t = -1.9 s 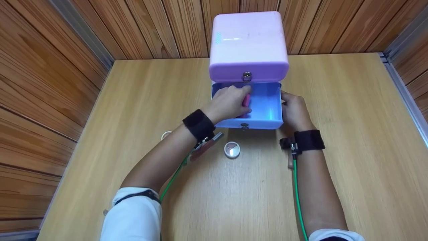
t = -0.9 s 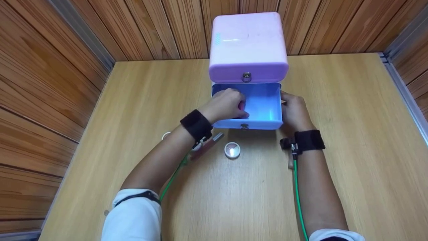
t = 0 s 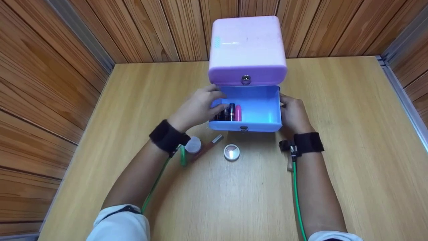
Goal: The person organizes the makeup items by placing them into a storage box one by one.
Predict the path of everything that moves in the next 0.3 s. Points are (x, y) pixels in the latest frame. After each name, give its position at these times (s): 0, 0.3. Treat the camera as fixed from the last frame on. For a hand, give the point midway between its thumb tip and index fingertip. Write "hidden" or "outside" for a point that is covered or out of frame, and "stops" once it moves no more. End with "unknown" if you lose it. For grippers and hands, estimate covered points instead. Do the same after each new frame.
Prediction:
left hand: (231, 103) (213, 106)

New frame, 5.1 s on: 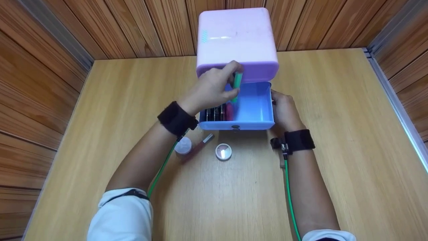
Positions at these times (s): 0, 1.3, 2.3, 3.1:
green lip balm tube: (237, 88) (241, 105) (238, 108) (236, 111)
left hand: (246, 82) (249, 104) (242, 111) (210, 89)

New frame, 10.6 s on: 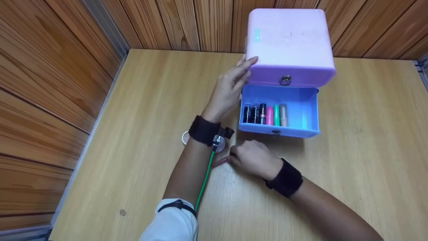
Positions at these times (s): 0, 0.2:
red lip gloss with silver cap: (227, 159) (232, 171)

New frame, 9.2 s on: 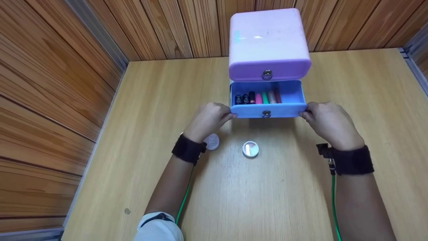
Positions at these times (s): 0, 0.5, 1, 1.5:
blue drawer: (267, 99) (266, 94) (265, 91) (265, 90)
left hand: (237, 117) (237, 111) (234, 104) (234, 99)
right hand: (307, 116) (304, 108) (303, 100) (303, 90)

